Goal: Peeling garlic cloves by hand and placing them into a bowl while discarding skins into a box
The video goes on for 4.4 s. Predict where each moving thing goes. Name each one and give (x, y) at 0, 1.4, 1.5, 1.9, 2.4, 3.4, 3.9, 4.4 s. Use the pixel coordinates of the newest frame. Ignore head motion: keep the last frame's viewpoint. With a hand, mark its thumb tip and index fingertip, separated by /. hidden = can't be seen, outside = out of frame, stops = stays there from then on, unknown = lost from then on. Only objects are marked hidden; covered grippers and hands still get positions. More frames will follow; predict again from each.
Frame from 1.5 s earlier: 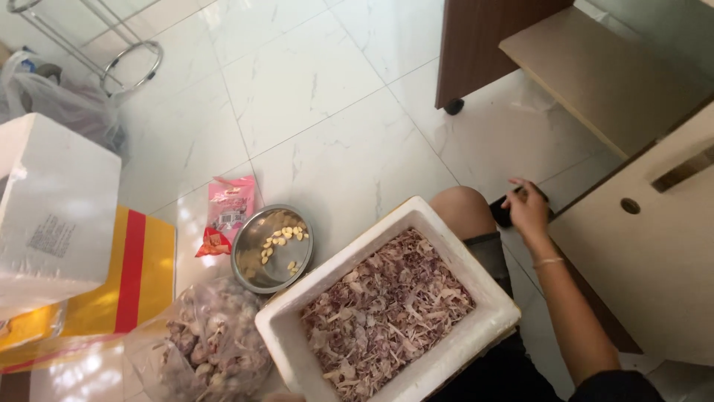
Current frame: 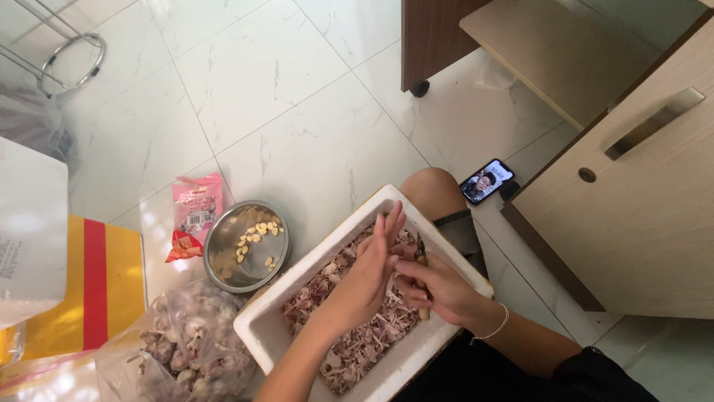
small wooden-handled knife: (423, 279) (400, 234) (395, 232) (389, 233) (397, 252) (372, 247) stops
left hand: (394, 259)/(375, 219) (365, 247)/(361, 228) (364, 250)/(360, 241) (357, 245)/(365, 232) (366, 244)/(370, 220) (344, 237)/(358, 237) stops
right hand: (394, 264)/(382, 267) (403, 242)/(388, 205) (402, 235)/(391, 209) (394, 236)/(377, 223) (363, 260)/(363, 243) (380, 244)/(359, 233) (378, 247)/(356, 241) (378, 243)/(356, 239)

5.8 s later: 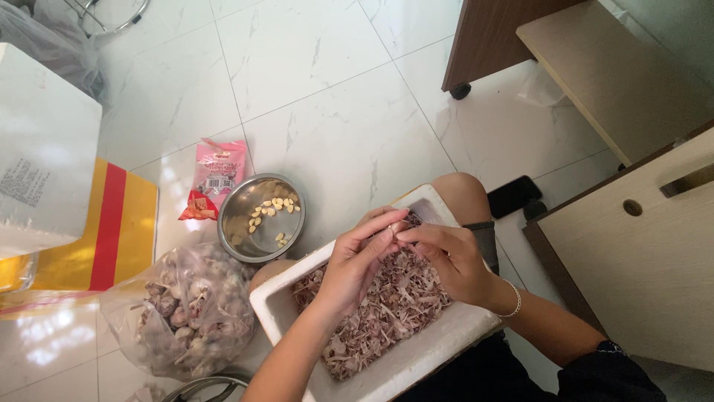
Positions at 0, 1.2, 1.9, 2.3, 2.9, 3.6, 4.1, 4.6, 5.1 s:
small wooden-handled knife: (411, 245) (409, 246) (407, 243) (424, 240) (501, 349) (540, 377) (493, 306) (424, 231) (426, 214)
left hand: (390, 231)/(402, 210) (392, 241)/(391, 227) (393, 241)/(388, 226) (392, 237)/(387, 218) (405, 244)/(408, 221) (404, 249)/(403, 221) (399, 247)/(396, 215) (383, 231)/(392, 209) (389, 228)/(389, 202)
right hand: (420, 235)/(395, 231) (420, 246)/(398, 233) (424, 242)/(397, 232) (435, 244)/(414, 231) (512, 398)/(447, 338) (513, 375)/(487, 338) (499, 281)/(447, 305) (422, 238)/(412, 205) (470, 197)/(406, 184)

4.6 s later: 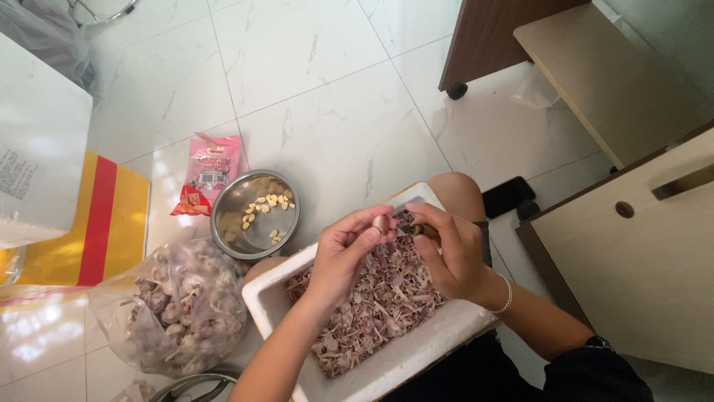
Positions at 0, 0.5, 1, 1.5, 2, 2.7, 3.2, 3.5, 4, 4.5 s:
small wooden-handled knife: (422, 229) (424, 212) (417, 217) (398, 239) (395, 240) (395, 237) (398, 240) (398, 240) (400, 242) (405, 239)
left hand: (380, 228)/(389, 206) (386, 226)/(386, 200) (380, 225)/(382, 199) (378, 227)/(384, 206) (377, 226)/(382, 208) (376, 226)/(374, 209) (381, 228)/(381, 207) (377, 226)/(378, 207) (379, 228)/(380, 215) (383, 233)/(383, 217)
right hand: (420, 235)/(410, 202) (468, 195)/(404, 181) (414, 224)/(401, 198) (410, 241)/(388, 222) (409, 242)/(384, 227) (407, 238)/(381, 219) (410, 239)/(383, 225) (409, 241)/(384, 226) (414, 241)/(387, 229) (418, 241)/(393, 223)

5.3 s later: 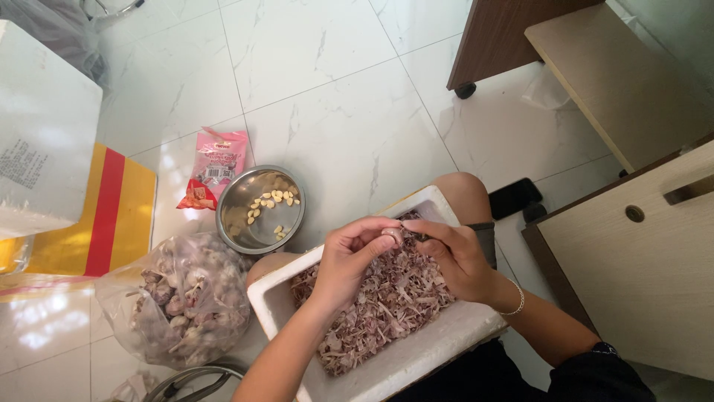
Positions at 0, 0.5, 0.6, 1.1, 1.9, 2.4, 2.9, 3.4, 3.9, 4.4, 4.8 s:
small wooden-handled knife: (417, 237) (421, 244) (414, 244) (407, 247) (426, 232) (415, 245) (408, 246) (414, 241) (419, 237) (426, 234) (429, 235)
left hand: (392, 237)/(395, 220) (389, 237)/(388, 221) (389, 237)/(389, 222) (388, 239)/(388, 226) (397, 242)/(393, 227) (398, 246)/(393, 229) (388, 233)/(383, 204) (385, 228)/(389, 209) (391, 233)/(389, 215) (399, 240)/(398, 219) (402, 240)/(402, 221)
right hand: (430, 240)/(408, 225) (429, 248)/(408, 228) (422, 249)/(401, 228) (421, 251)/(396, 236) (433, 236)/(414, 217) (427, 249)/(406, 225) (419, 245)/(395, 235) (423, 245)/(404, 235) (422, 242)/(412, 225) (436, 239)/(422, 229) (442, 234)/(421, 228)

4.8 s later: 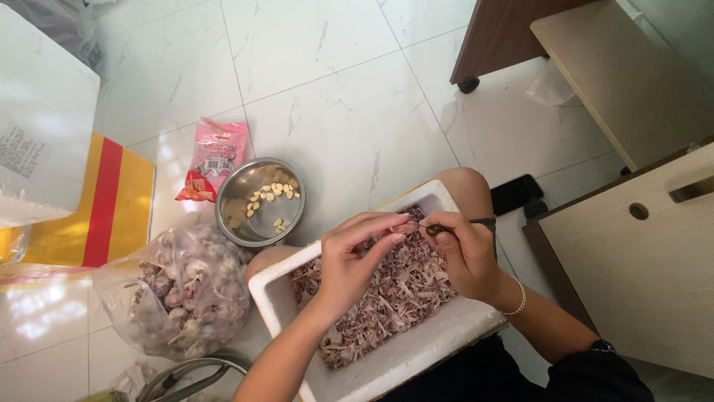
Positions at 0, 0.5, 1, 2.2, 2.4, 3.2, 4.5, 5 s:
right hand: (447, 229)/(426, 223) (440, 228)/(420, 229) (444, 229)/(423, 229) (443, 230)/(426, 230) (441, 228)/(425, 229) (433, 223)/(418, 224) (439, 226)/(422, 228) (433, 231)/(419, 229)

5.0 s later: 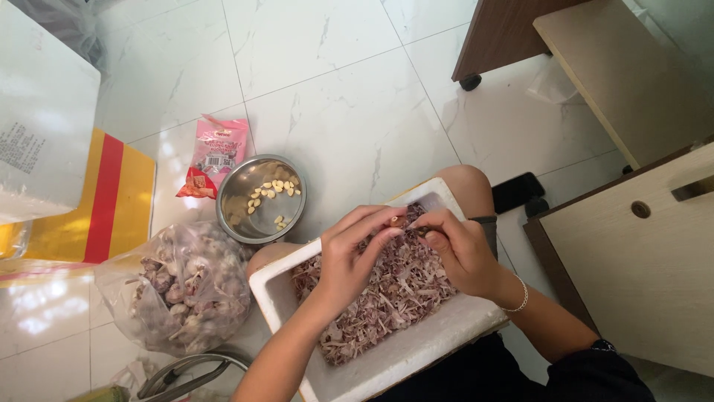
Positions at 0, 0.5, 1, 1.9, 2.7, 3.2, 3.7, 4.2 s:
small wooden-handled knife: (425, 229) (423, 231) (426, 226) (427, 227) (435, 230) (435, 234) (439, 237) (441, 237)
garlic clove: (398, 221) (399, 222) (399, 224) (396, 222) (405, 231) (410, 236) stops
left hand: (402, 227)/(406, 208) (401, 227)/(404, 208) (405, 231)/(406, 212) (402, 230)/(402, 212) (412, 241)/(409, 220) (418, 242)/(417, 223) stops
right hand: (434, 229)/(420, 227) (430, 233)/(418, 230) (434, 225)/(420, 223) (434, 225)/(420, 224) (429, 234)/(423, 235) (422, 233)/(427, 245) (426, 232)/(441, 254) (430, 234)/(437, 253)

